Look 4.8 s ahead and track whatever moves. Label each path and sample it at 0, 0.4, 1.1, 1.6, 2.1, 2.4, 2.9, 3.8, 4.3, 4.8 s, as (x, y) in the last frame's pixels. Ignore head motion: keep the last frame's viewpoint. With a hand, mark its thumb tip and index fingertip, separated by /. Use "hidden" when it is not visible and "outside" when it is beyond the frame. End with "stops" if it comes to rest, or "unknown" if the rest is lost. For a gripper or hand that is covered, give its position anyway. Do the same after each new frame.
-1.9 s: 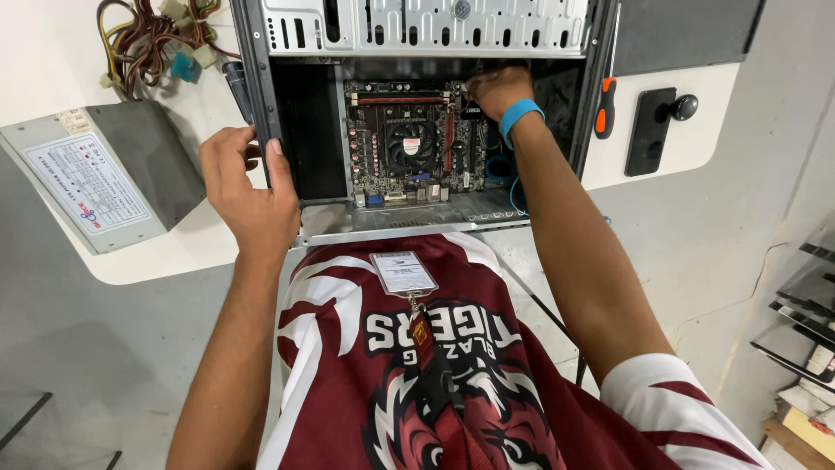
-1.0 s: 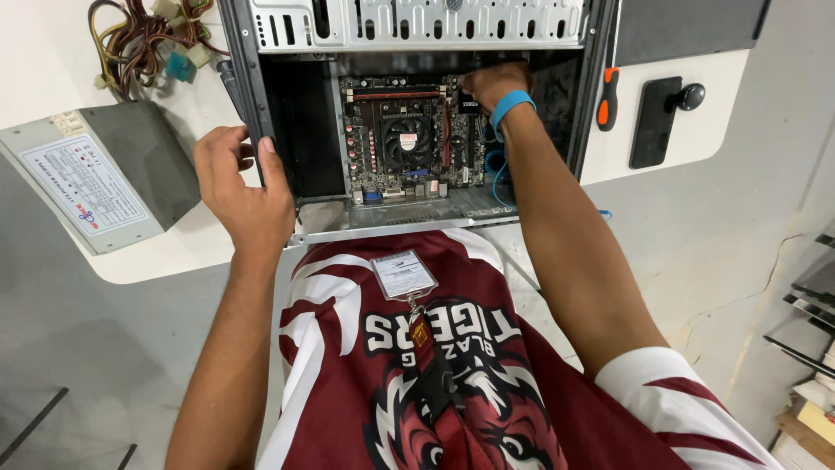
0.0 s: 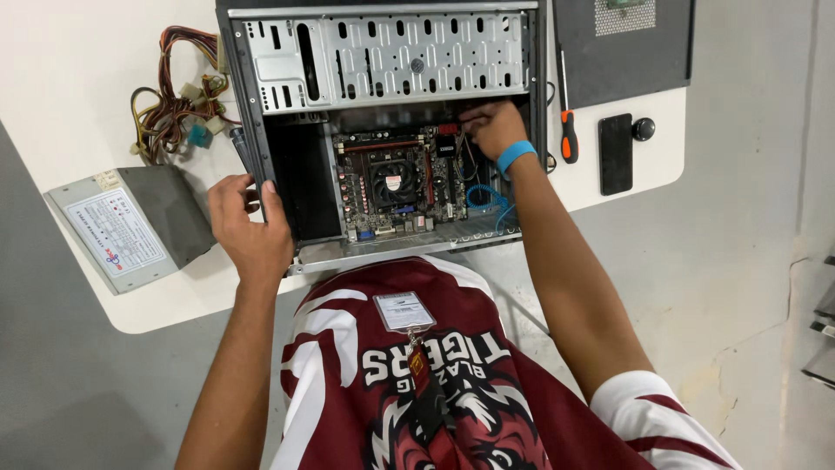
left hand: (263, 180)/(251, 176) (264, 182)/(253, 178) (264, 178)/(253, 175) (264, 178)/(250, 173) (266, 177)/(255, 173) (265, 178)/(255, 174) (263, 181)/(252, 176) (340, 149)/(344, 151) stops
right hand: (472, 127)/(462, 117) (442, 134)/(435, 127) (442, 135)/(445, 134) (457, 152)/(449, 132) (502, 177)/(554, 114) (495, 182)/(530, 116) (428, 131)/(430, 129) (433, 159)/(429, 153) (427, 143)/(426, 140) (428, 143)/(427, 142)

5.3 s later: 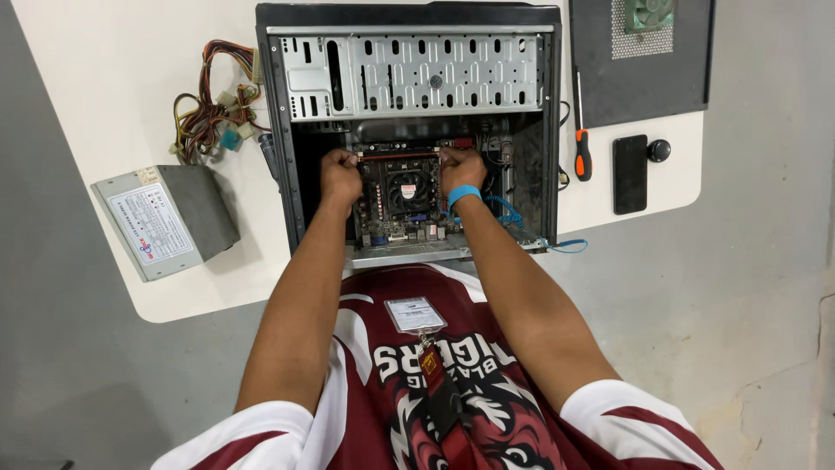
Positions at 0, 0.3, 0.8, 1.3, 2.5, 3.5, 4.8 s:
black RAM stick: (398, 153) (398, 153) (406, 149) (409, 147) (413, 54) stops
left hand: (351, 157)/(357, 159) (365, 153)/(370, 143) (376, 157)/(381, 154) (374, 157)/(382, 146) (280, 120)/(253, 92) (277, 148)/(283, 158) (220, 155)/(222, 139)
right hand: (445, 156)/(442, 152) (443, 155)/(440, 148) (424, 159)/(420, 139) (436, 153)/(431, 152) (498, 151)/(490, 135) (519, 194)/(534, 128) (520, 199)/(534, 132)

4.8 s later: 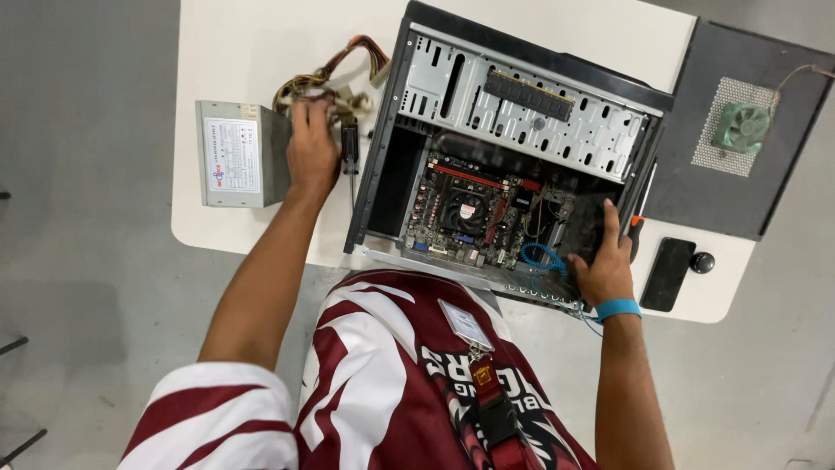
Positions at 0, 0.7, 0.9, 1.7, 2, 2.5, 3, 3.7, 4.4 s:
multicolored power supply cable bundle: (317, 91) (306, 140) (304, 141) (307, 147) (305, 154) (301, 150) (300, 149) (305, 148) (304, 143)
left hand: (319, 117)/(328, 103) (293, 198)/(299, 186) (291, 191)/(298, 184) (284, 189)/(311, 192) (280, 190)/(327, 187) (279, 196)/(328, 189) (282, 199)/(321, 200) (283, 196)/(324, 197) (279, 188)/(329, 181)

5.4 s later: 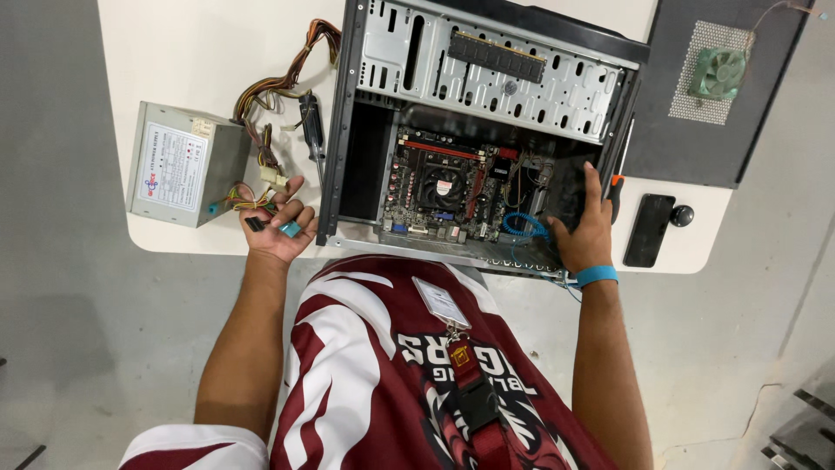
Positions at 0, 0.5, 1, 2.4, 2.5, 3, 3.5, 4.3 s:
multicolored power supply cable bundle: (261, 142) (258, 140) (257, 140) (273, 121) (273, 121) (275, 128) stops
left hand: (242, 190)/(299, 180) (242, 185)/(297, 177) (242, 187)/(293, 183) (278, 196)/(267, 155) (282, 194)/(267, 150) (291, 169)/(299, 164) (302, 174)/(310, 164) (321, 173)/(334, 168)

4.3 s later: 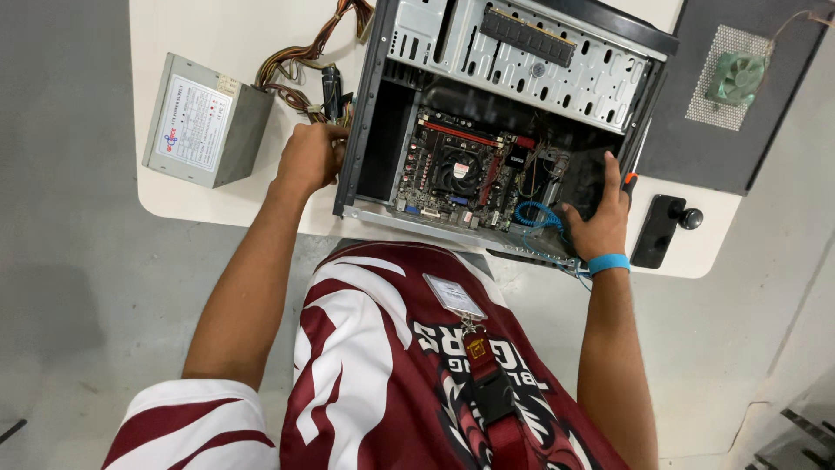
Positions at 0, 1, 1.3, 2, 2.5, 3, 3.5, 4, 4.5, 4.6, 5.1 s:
left hand: (340, 146)/(353, 143) (333, 133)/(336, 129) (315, 138)/(313, 128) (309, 140)/(304, 133) (305, 132)/(303, 128) (299, 144)/(296, 140) (298, 148)/(289, 148) (303, 148)/(279, 148) (302, 155)/(277, 145) (301, 158)/(286, 150) (298, 174)/(289, 168)

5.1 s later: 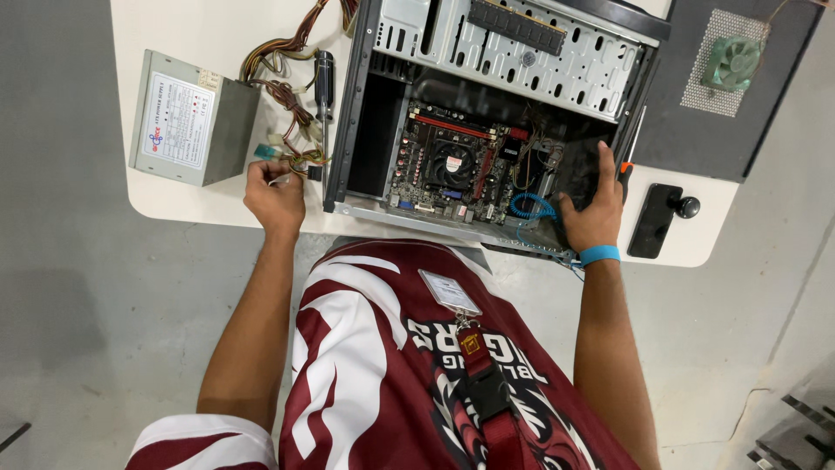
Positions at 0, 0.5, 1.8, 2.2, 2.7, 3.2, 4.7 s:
left hand: (290, 172)/(280, 166) (294, 174)/(283, 158) (298, 159)/(272, 130) (310, 170)/(276, 126) (316, 168)/(283, 129) (313, 169)/(285, 127) (283, 174)/(237, 155)

